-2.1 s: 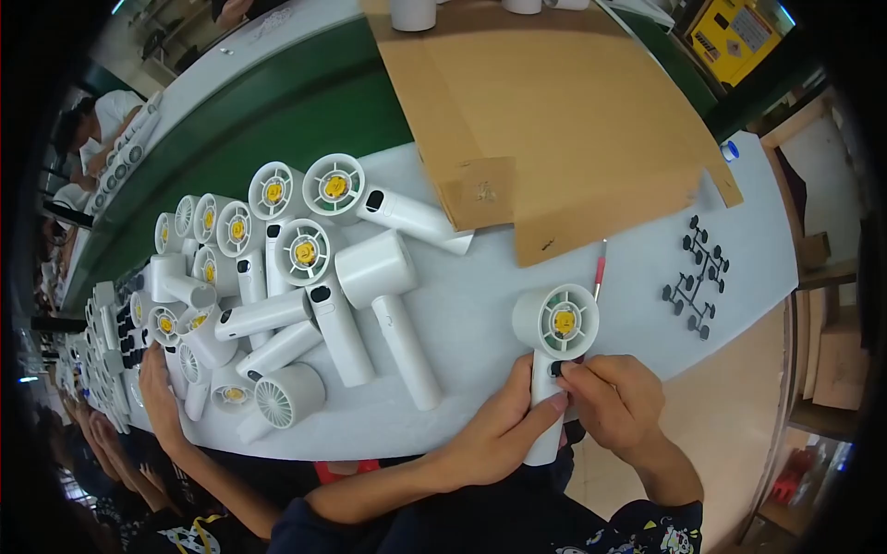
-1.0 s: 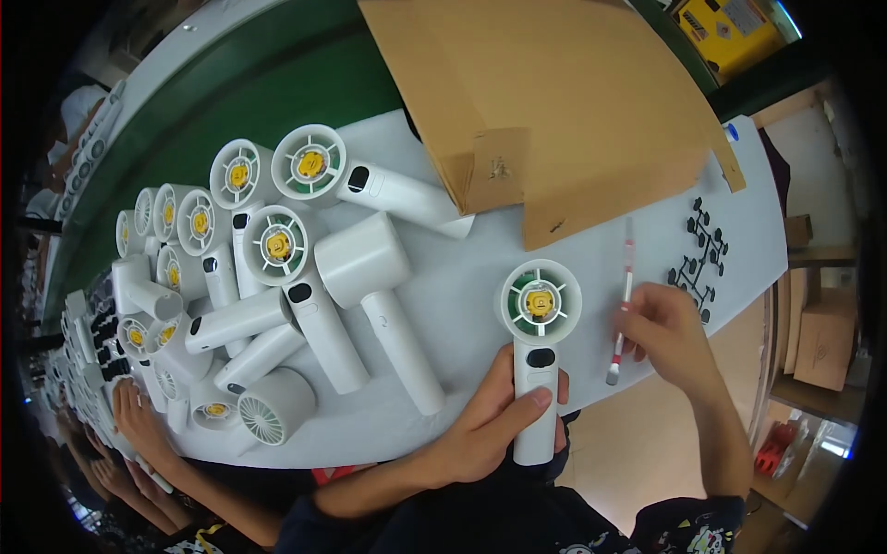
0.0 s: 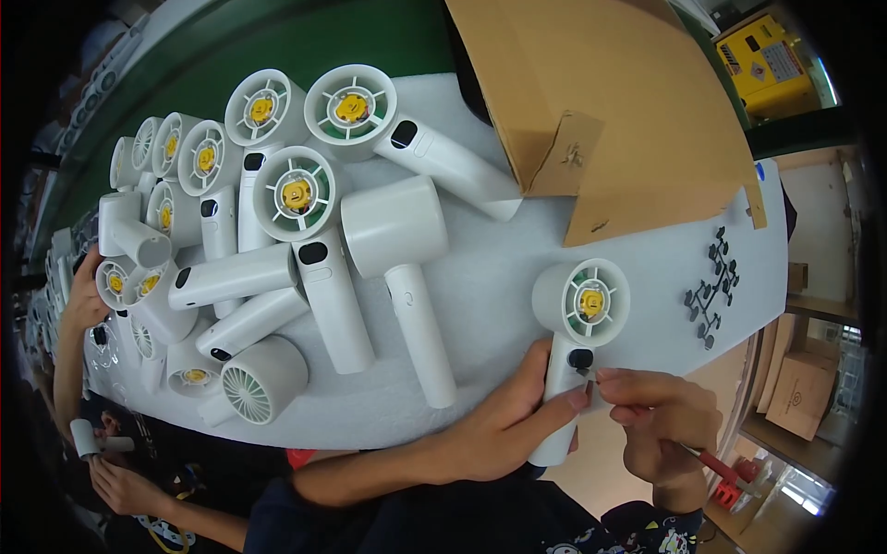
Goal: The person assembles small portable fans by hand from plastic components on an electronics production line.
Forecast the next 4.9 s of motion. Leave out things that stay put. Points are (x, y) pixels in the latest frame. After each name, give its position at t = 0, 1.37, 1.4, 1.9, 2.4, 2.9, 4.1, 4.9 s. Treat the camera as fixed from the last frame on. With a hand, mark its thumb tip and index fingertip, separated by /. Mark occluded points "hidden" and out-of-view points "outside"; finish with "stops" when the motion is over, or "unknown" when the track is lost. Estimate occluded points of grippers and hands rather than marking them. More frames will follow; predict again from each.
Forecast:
white handheld fan: (407, 277) (407, 277) (407, 277) (407, 277) (407, 277) (407, 277) (422, 260) (715, 424)
red craft knife: (679, 445) (632, 473) (630, 471) (624, 479) (685, 317) (646, 293) stops
left hand: (583, 393)/(587, 363) (581, 390)/(570, 338) (581, 389)/(569, 337) (582, 385)/(567, 338) (588, 377)/(587, 364) (566, 363)/(577, 361) (575, 404)/(575, 403) (580, 406)/(561, 351)
right hand: (614, 404)/(636, 420) (604, 399)/(610, 420) (603, 400)/(610, 420) (588, 422)/(603, 438) (638, 337)/(661, 296) (621, 349)/(640, 324) (396, 343)/(460, 310) (743, 452)/(710, 403)

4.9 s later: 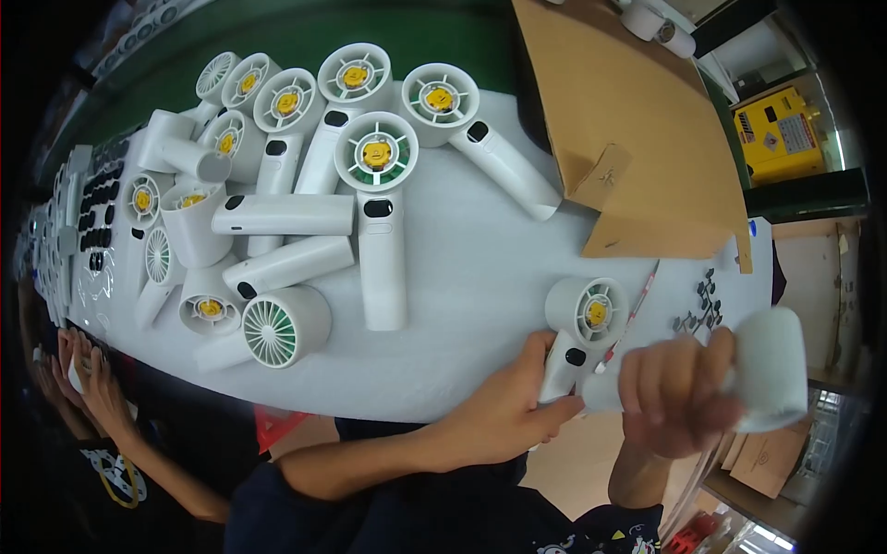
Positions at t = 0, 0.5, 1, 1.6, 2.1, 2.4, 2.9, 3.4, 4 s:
white handheld fan: (572, 346) (577, 347) (577, 351) (575, 355) (577, 370) (302, 335) (116, 199) hidden hidden
white handheld fan: (714, 381) (666, 411) (662, 417) (699, 424) (717, 373) (626, 330) (508, 269) stops
black plastic sprue of buttons: (700, 305) (700, 305) (700, 305) (700, 305) (700, 305) (700, 305) (700, 305) (700, 305) (696, 323)
left hand: (580, 400)/(564, 353) (574, 407)/(564, 352) (573, 406)/(563, 351) (579, 408)/(565, 358) (584, 376)/(586, 369) (277, 366)/(337, 282) (111, 201)/(115, 205) outside outside
right hand: (737, 412)/(705, 381) (625, 447)/(632, 428) (620, 449)/(624, 426) (692, 453)/(666, 430) (704, 361)/(693, 371) (569, 351)/(592, 309) (503, 309)/(511, 259) (659, 360)/(666, 362) (680, 339)/(692, 332)

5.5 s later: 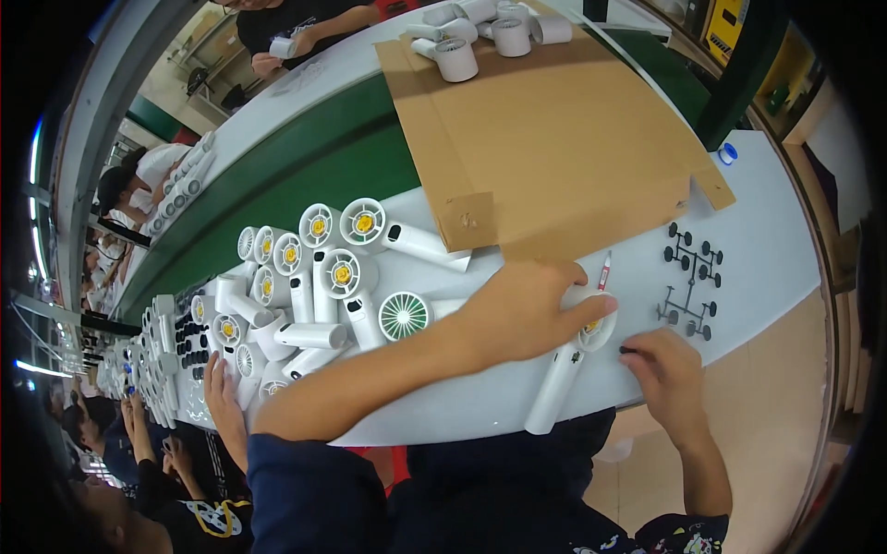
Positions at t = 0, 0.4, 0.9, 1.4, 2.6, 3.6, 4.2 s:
white handheld fan: (574, 352) (556, 341) (572, 346) (567, 345) (576, 357) (582, 356) (585, 351)
red craft knife: (604, 274) (604, 274) (604, 274) (604, 274) (647, 373) (601, 425) (605, 432)
small black oval button: (625, 350) (625, 338) (576, 363) (567, 352) (576, 363) (587, 361) (590, 356)
left hand: (603, 316)/(569, 302) (565, 395)/(526, 350) (574, 387)/(564, 359) (566, 381)/(556, 354) (570, 388)/(567, 370) (578, 396)/(567, 362) (582, 391)/(569, 359)
right hand: (629, 357)/(631, 341) (632, 348)/(630, 334) (584, 369)/(587, 360) (572, 364)/(580, 356) (632, 386)/(662, 379) (583, 390)/(594, 395) (588, 381)/(602, 396)

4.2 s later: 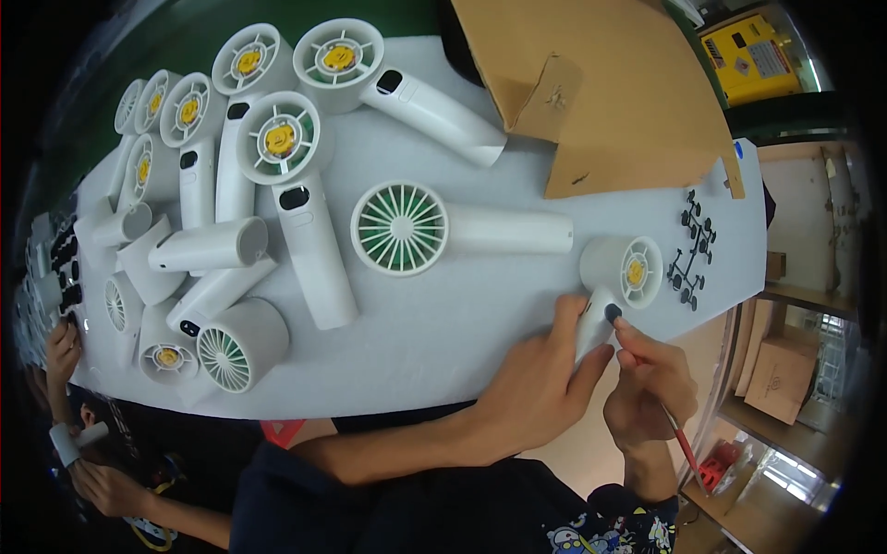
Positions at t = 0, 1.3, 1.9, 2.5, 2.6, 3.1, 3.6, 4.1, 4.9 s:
white handheld fan: (452, 229) (452, 229) (452, 229) (452, 229) (452, 229) (452, 229) (452, 229) (452, 229) (750, 243)
white handheld fan: (607, 306) (560, 327) (569, 333) (575, 327) (574, 325) (556, 326) (555, 320) (547, 329) (519, 379)
red craft knife: (671, 420) (645, 229) (642, 244) stops
small black oval button: (613, 313) (556, 334) hidden hidden hidden (548, 335) hidden hidden hidden
left hand: (601, 354)/(583, 310) (554, 334)/(557, 314) (563, 342)/(564, 312) (564, 373)/(555, 312) (568, 370)/(556, 312) (545, 323)/(572, 298) (544, 320)/(579, 330) (553, 346)/(566, 320) (520, 434)/(518, 360)
right hand: (629, 350)/(643, 370) (636, 278)/(643, 240) (575, 357)/(564, 332) (567, 353)/(563, 322) (566, 349)/(560, 319) (583, 354)/(563, 326) (573, 358)/(563, 330) (573, 361)/(566, 328) (685, 276)/(670, 249)

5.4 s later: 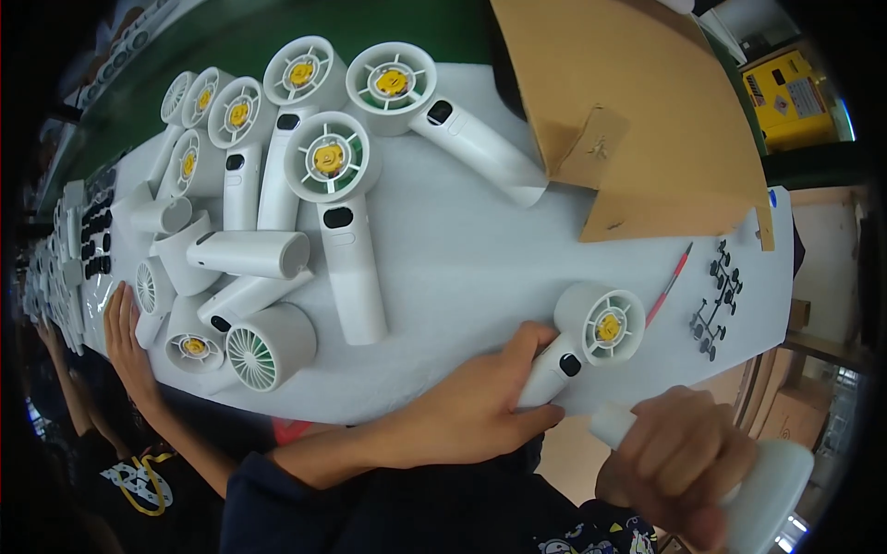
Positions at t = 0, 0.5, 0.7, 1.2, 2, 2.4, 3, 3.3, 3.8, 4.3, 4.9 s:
white handheld fan: (714, 471) (673, 460) (673, 445) (723, 358) (765, 370) (759, 351) (751, 346) (751, 367) (233, 237) (141, 229) (126, 216)
white handheld fan: (572, 353) (580, 359) (573, 358) (572, 369) (568, 377) (563, 374) (578, 379) (541, 414) (90, 350) (120, 341) (105, 281)
small black oval button: (570, 364) (577, 368) (567, 367) hidden hidden hidden (540, 378) hidden hidden hidden hidden
left hand: (559, 414)/(552, 352) (558, 412)/(559, 352) (556, 409)/(555, 347) (547, 369)/(549, 370) (544, 380)/(544, 368) (535, 371)/(546, 359) (538, 362)/(552, 364) (527, 387)/(546, 378) (83, 376)/(108, 334) (113, 346)/(141, 322) (296, 380)/(217, 320)
right hand: (689, 493)/(673, 459) (661, 525)/(656, 475) (660, 480)/(644, 442) (748, 332)/(740, 357) (770, 371)/(755, 347) (767, 347)/(760, 327) (763, 334)/(758, 320) (763, 346)/(746, 318) (235, 313)/(241, 212) (160, 271)/(157, 203) (368, 160)/(427, 59)

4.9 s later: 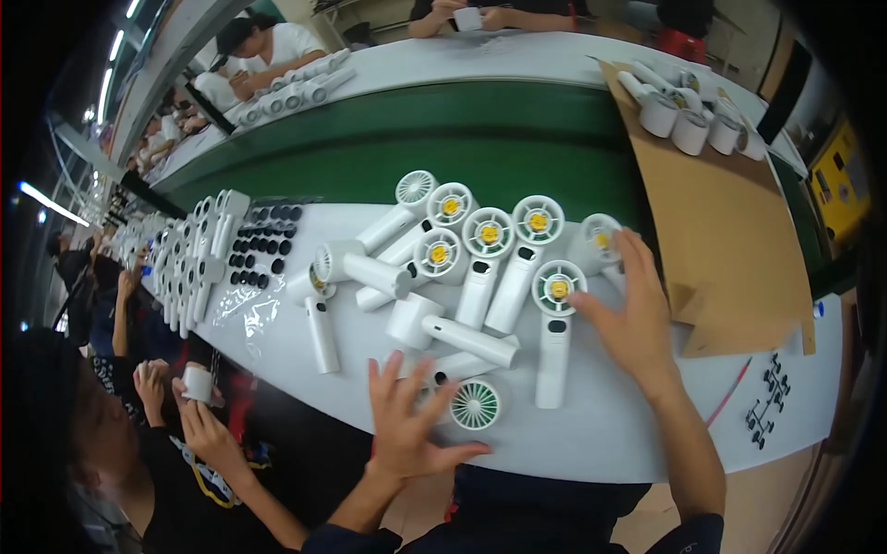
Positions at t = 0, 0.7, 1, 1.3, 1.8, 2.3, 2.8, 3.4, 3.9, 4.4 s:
white handheld fan: hidden (654, 108) (654, 108) (654, 108) (659, 118) (664, 80) (710, 420) (660, 425) stops
black plastic sprue of buttons: (766, 400) (766, 400) (766, 400) (766, 400) (752, 413) (755, 404) (774, 402) stops
small black oval button: hidden hidden hidden hidden (779, 404) (785, 400) (746, 415) (663, 436) (668, 431) (667, 429)
white handheld fan: (613, 269) (506, 270) stops
white handheld fan: (557, 327) (474, 330) stops
white handheld fan: (527, 253) (473, 230) hidden hidden hidden hidden hidden (483, 230) stops
white handheld fan: (481, 269) (439, 249) hidden hidden hidden hidden hidden (460, 239) stops
white handheld fan: (464, 406) (399, 362) (424, 360) hidden hidden hidden (407, 361) stops
white handheld fan: (441, 331) (402, 284) hidden hidden hidden hidden hidden (427, 275) stops
white handheld fan: (446, 373) (394, 325) hidden hidden hidden hidden hidden (401, 325) stops
left hand: (473, 432)/(436, 373) (421, 380)/(390, 333) (414, 341)/(373, 278) (580, 92)/(606, 67) (617, 100)/(647, 96) (611, 77)/(617, 55) (695, 428)/(695, 422) (656, 437)/(660, 429) (659, 439)/(666, 432) (659, 446)/(666, 432)
right hand: (575, 293)/(615, 235) (455, 294)/(506, 236) (586, 366)/(599, 311) (781, 398)/(785, 390) (775, 410)/(782, 405) (779, 411)/(784, 397) (775, 419)/(782, 402) (663, 443)/(671, 428) stops

